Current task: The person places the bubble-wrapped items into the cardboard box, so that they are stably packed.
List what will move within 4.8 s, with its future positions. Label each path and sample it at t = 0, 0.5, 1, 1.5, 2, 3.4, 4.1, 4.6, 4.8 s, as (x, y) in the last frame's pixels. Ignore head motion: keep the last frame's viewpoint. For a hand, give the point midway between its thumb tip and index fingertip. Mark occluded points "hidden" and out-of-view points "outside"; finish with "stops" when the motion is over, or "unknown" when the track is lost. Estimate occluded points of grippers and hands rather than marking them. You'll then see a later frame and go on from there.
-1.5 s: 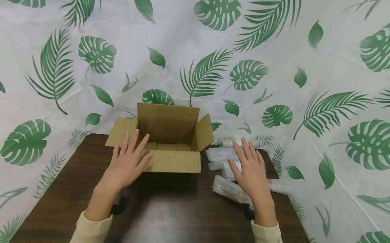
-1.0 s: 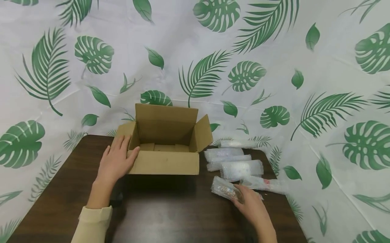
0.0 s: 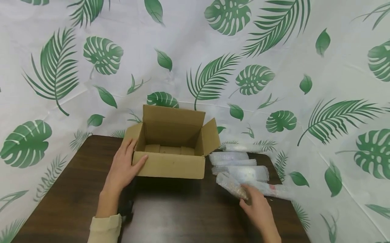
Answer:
bubble-wrapped item with orange pattern: (233, 186) (248, 162) (218, 125) (171, 122) (164, 149) hidden hidden hidden hidden
bubble-wrapped item with red label: (271, 190) (271, 190) (271, 190) (271, 190) (271, 190) (271, 190) (271, 190) (261, 192) (261, 191)
right hand: (243, 191) (254, 164) (229, 130) (183, 124) (170, 148) (215, 126) (262, 173) (265, 185) (263, 189)

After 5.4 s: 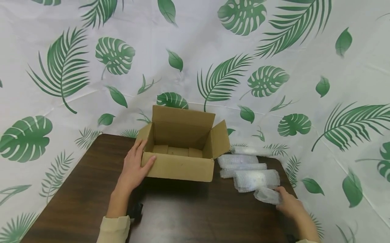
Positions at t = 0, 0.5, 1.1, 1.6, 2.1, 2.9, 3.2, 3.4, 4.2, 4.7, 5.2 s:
bubble-wrapped item with red label: (272, 196) (273, 189) (264, 157) (242, 124) (205, 116) (173, 125) (170, 133) (170, 134) (178, 148) stops
right hand: (279, 198) (282, 191) (276, 163) (254, 130) (218, 119) (178, 126) (175, 132) (174, 133) (196, 124) (235, 131) (256, 167)

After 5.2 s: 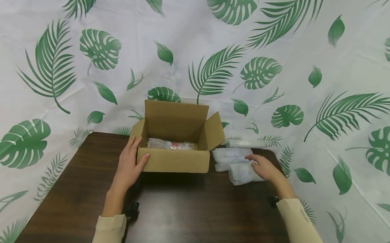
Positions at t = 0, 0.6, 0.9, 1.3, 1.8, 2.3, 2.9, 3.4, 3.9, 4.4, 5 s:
thick bubble-wrapped white bottle: (248, 173) (249, 175) (250, 175) (249, 172) (255, 158) (263, 133) (236, 107) (187, 107) (171, 129) (168, 144) (169, 144)
right hand: (250, 160) (251, 174) (252, 174) (252, 172) (260, 159) (264, 136) (240, 110) (197, 108) (173, 128) (169, 143) (171, 143)

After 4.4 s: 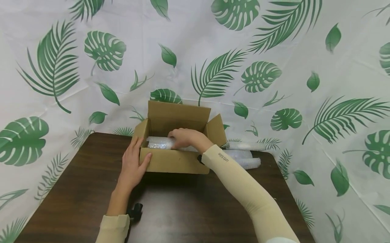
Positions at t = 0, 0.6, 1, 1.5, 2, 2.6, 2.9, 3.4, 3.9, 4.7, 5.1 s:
long bubble-wrapped bluish item: (247, 163) (247, 163) (247, 163) (247, 163) (247, 163) (247, 163) (247, 163) (242, 168) (244, 170) (251, 136) (239, 116)
right hand: (171, 143) (173, 143) (173, 144) (174, 142) (193, 131) (234, 141) (235, 159) (238, 167) (241, 169) (257, 139) (244, 118)

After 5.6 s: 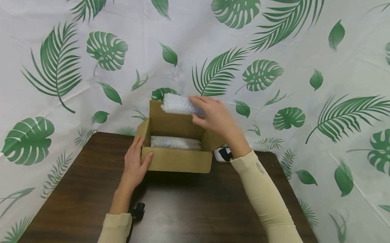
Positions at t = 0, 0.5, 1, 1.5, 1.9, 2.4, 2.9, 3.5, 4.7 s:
long bubble-wrapped bluish item: (185, 105) (169, 122) (173, 129) (176, 136) stops
bubble-wrapped pale purple item: (222, 155) (222, 155) (222, 155) (222, 155) (222, 155) (222, 155) (222, 155) (243, 155) (247, 145)
right hand: (193, 107) (172, 123) (172, 123) (180, 124) (194, 121) (221, 118) (230, 142) (237, 157) (249, 147)

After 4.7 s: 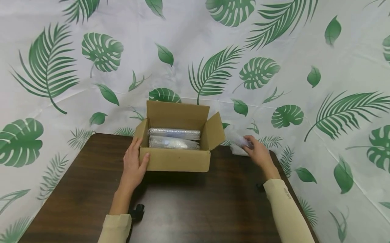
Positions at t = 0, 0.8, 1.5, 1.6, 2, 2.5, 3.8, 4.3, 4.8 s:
bubble-wrapped pale purple item: (239, 140) (240, 109) (188, 111) (179, 115) (168, 137) (167, 143) (172, 144) stops
right hand: (245, 142) (250, 113) (203, 112) (194, 116) (178, 135) (174, 145) (217, 113) (242, 124) (242, 141)

